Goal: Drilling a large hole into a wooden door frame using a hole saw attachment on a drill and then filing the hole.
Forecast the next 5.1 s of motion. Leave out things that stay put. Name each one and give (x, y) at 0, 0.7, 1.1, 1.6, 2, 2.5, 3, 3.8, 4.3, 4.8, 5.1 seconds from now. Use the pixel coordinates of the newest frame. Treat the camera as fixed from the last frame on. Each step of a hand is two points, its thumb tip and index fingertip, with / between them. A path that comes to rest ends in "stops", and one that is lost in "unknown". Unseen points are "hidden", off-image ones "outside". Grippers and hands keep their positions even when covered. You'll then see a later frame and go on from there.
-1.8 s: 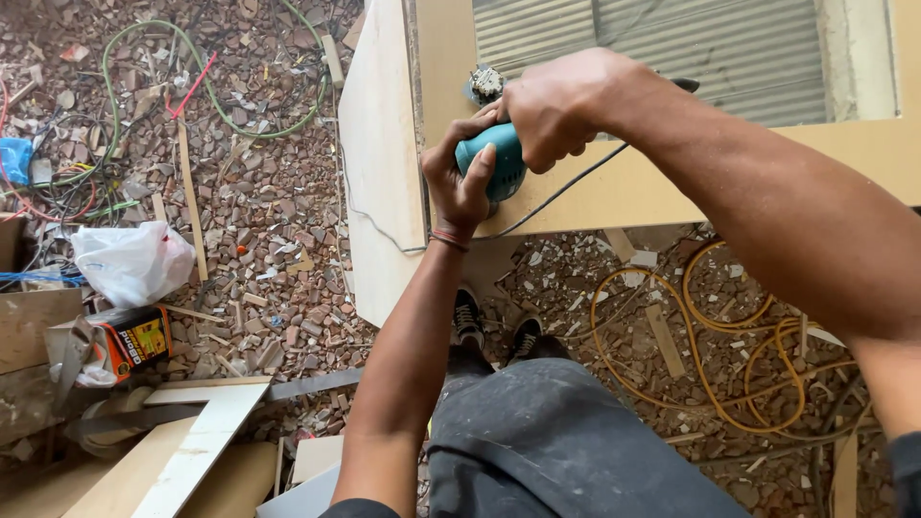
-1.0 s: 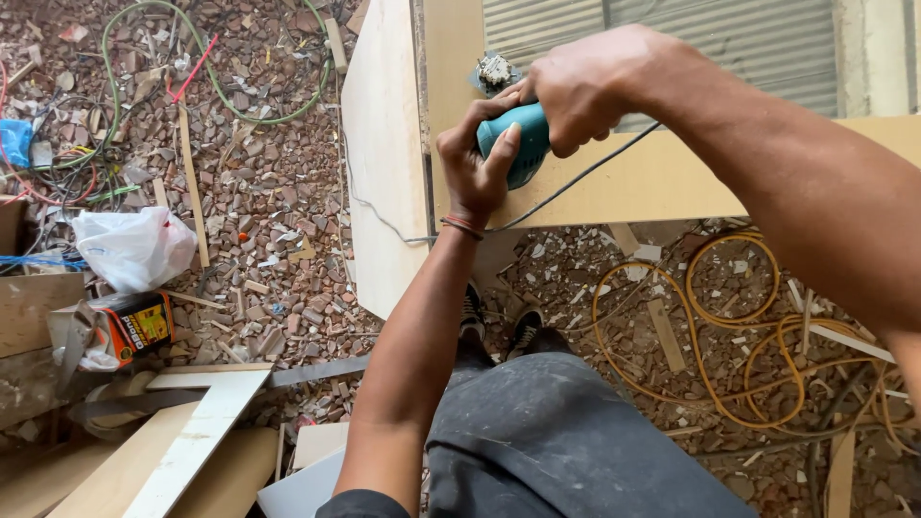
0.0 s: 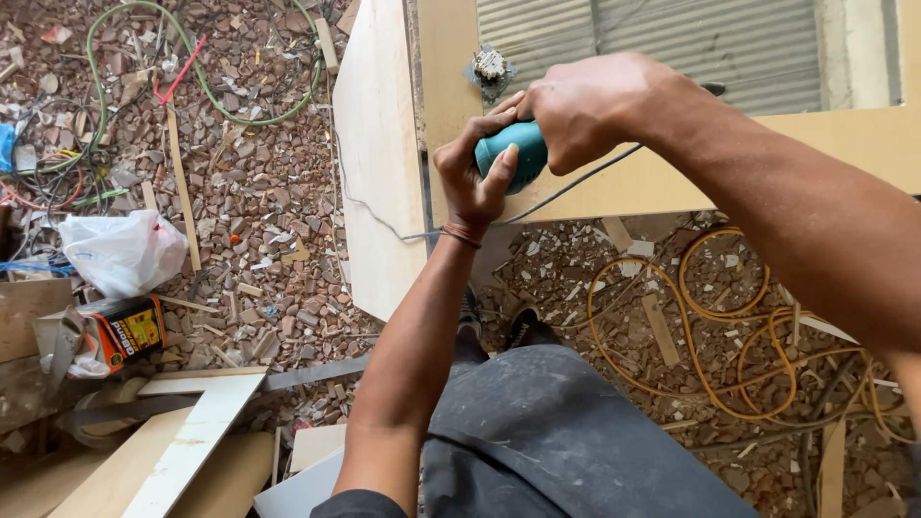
teal corded drill with hole saw: (524, 150) (517, 152) (511, 152) (511, 145) (517, 148) (515, 153) (501, 156) (502, 147) stops
left hand: (514, 147)/(511, 118) (503, 149)/(500, 122) (498, 146)/(495, 121) (496, 136)/(494, 114) (505, 139)/(501, 118) (505, 150)/(500, 123) (490, 152)/(485, 126) (485, 135)/(484, 115) (491, 135)/(490, 115) (498, 138)/(494, 121) (494, 146)/(488, 121)
right hand: (569, 160)/(535, 139) (571, 151)/(549, 142) (563, 152)/(539, 142) (558, 147)/(525, 134) (557, 155)/(529, 140) (561, 157)/(532, 143) (556, 150)/(531, 148) (553, 143)/(516, 136) (556, 145)/(527, 134) (553, 152)/(520, 139) (555, 154)/(517, 142)

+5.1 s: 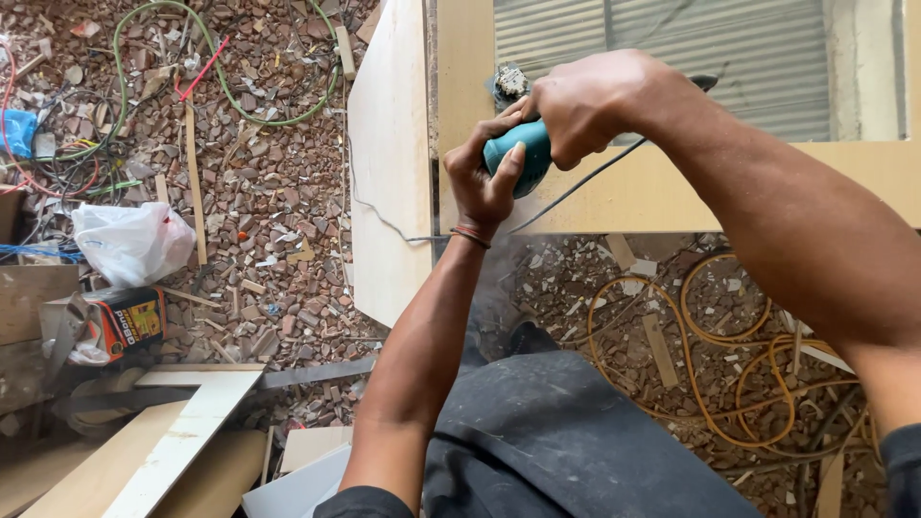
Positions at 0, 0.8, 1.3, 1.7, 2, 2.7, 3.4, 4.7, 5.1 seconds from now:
right hand: (579, 157)/(542, 144) (579, 150)/(558, 140) (587, 146)/(568, 143) (581, 153)/(528, 134) (578, 145)/(528, 129) (580, 144)/(567, 142) (581, 149)/(520, 122) (586, 148)/(534, 127) (586, 154)/(528, 130)

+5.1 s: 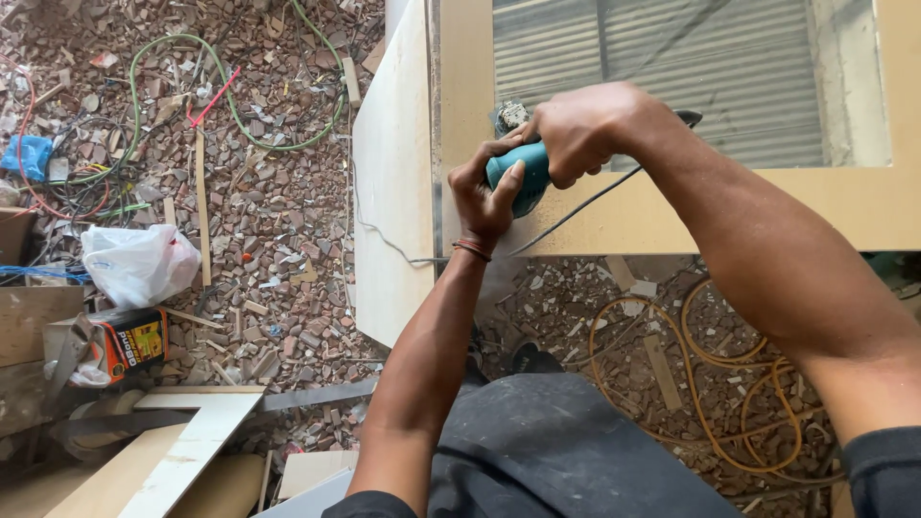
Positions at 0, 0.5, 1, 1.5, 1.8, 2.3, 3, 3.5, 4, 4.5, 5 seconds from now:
right hand: (576, 176)/(522, 154) (573, 175)/(534, 159) (580, 173)/(529, 151) (580, 178)/(536, 160) (580, 173)/(521, 154) (579, 183)/(548, 170) (583, 176)/(526, 156) (577, 177)/(525, 163) stops

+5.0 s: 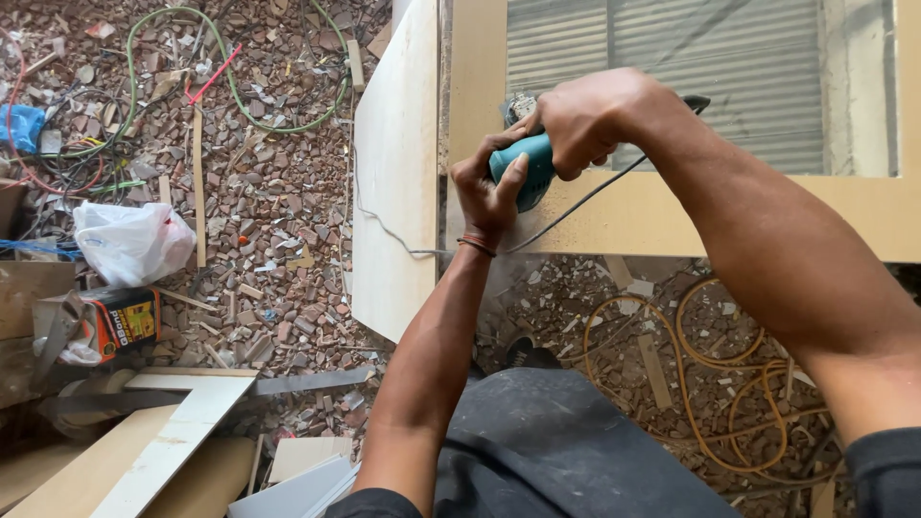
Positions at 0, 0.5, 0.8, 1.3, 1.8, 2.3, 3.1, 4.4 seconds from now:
teal corded drill with hole saw: (534, 164) (540, 166) (541, 166) (545, 174) (549, 185) (548, 172) (554, 163) (791, 397)
left hand: (522, 157)/(519, 140) (530, 158)/(529, 139) (530, 157)/(529, 137) (537, 163)/(540, 144) (539, 169)/(549, 154) (539, 159)/(547, 146) (542, 142)/(556, 129) (525, 275)/(526, 248)
right hand: (583, 165)/(534, 152) (587, 174)/(544, 158) (586, 174)/(531, 149) (590, 190)/(556, 169) (572, 219)/(573, 199) (580, 204)/(562, 172) (591, 195)/(568, 147) (794, 452)/(791, 421)

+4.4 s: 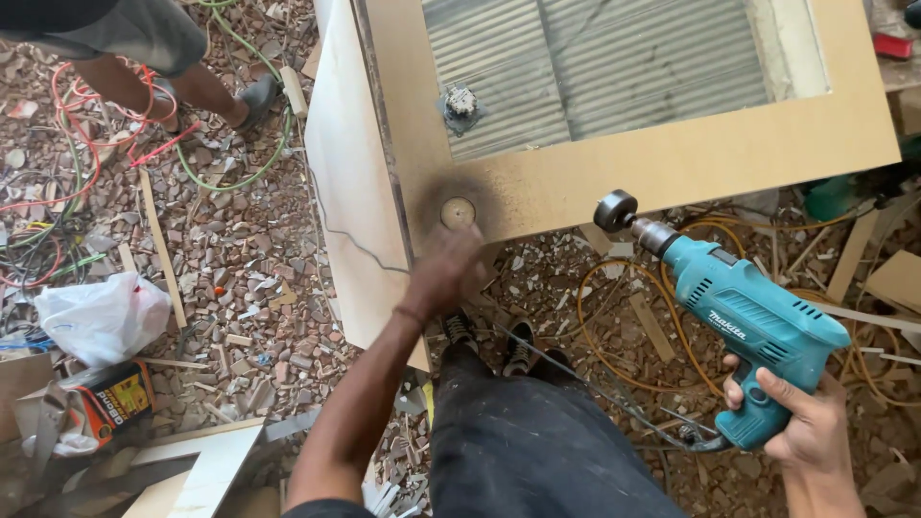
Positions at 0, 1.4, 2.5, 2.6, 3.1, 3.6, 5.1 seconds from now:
teal corded drill with hole saw: (748, 317) (594, 239) (485, 184) (491, 184) (515, 159) (516, 167) (435, 192)
left hand: (476, 269)/(470, 243) (365, 223)/(352, 207) (467, 182)/(473, 152) (469, 179)/(475, 150) (486, 128)/(498, 114) (496, 143)/(504, 131) (419, 177)/(416, 163)
right hand: (763, 368)/(754, 338) (621, 285)/(620, 246) (502, 224)/(491, 171) (506, 224)/(485, 166) (519, 192)/(522, 170) (517, 197)/(522, 176) (485, 196)/(442, 170)

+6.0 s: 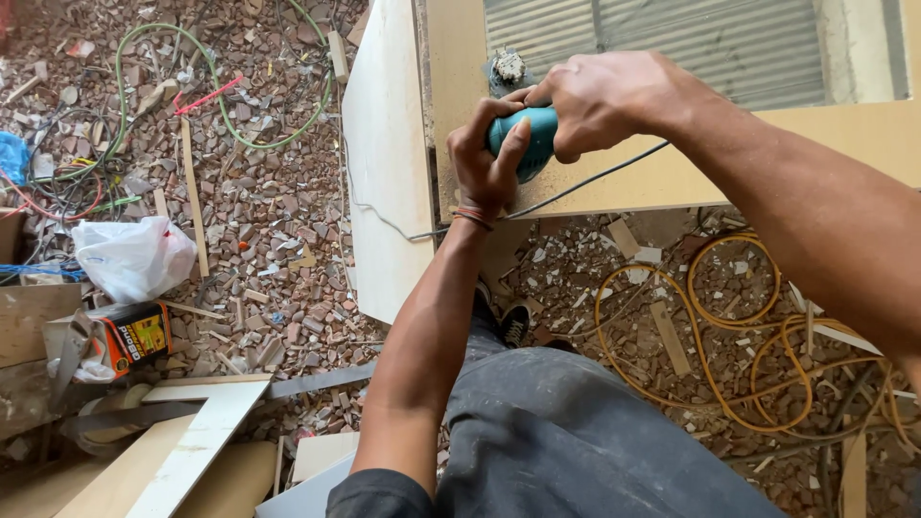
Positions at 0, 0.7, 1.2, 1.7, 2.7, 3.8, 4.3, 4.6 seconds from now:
left hand: (526, 122)/(518, 112) (522, 117)/(515, 109) (518, 115)/(514, 107) (514, 115)/(510, 109) (513, 105)/(506, 103) (511, 127)/(512, 123) (517, 123)/(519, 121) (516, 119)/(518, 119)
right hand: (579, 150)/(537, 122) (582, 150)/(536, 115) (581, 145)/(532, 113) (578, 145)/(525, 105) (581, 126)/(530, 113) (572, 164)/(542, 143) (583, 161)/(560, 148) (582, 162)/(554, 145)

